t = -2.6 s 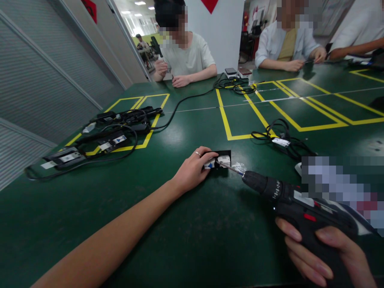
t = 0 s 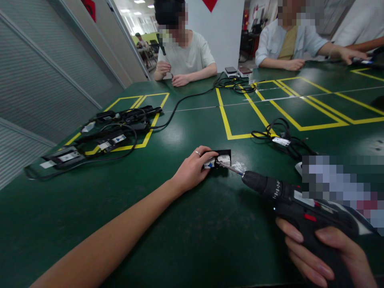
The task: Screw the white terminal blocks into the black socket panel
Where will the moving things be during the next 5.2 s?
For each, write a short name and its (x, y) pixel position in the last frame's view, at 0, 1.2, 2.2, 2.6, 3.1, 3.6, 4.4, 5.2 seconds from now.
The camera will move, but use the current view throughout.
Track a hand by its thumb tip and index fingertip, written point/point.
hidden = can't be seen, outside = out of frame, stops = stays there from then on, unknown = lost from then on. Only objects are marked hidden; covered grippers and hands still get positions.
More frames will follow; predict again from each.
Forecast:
right hand: (317, 232)/(302, 242) (316, 231)/(301, 241) (315, 230)/(298, 238) (316, 230)/(297, 237) (314, 230)/(302, 242) (314, 231)/(301, 241) (316, 231)/(299, 239) (311, 230)/(295, 238)

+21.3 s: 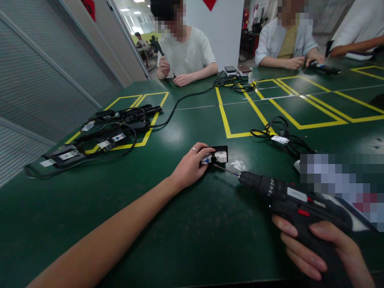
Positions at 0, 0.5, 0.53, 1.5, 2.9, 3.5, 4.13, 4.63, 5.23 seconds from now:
right hand: (310, 225)/(297, 233) (309, 225)/(295, 235) (309, 225)/(295, 235) (311, 227)/(293, 234) (313, 232)/(275, 205) (312, 230)/(271, 207) (308, 231)/(270, 208) (313, 229)/(273, 206) (316, 230)/(292, 227)

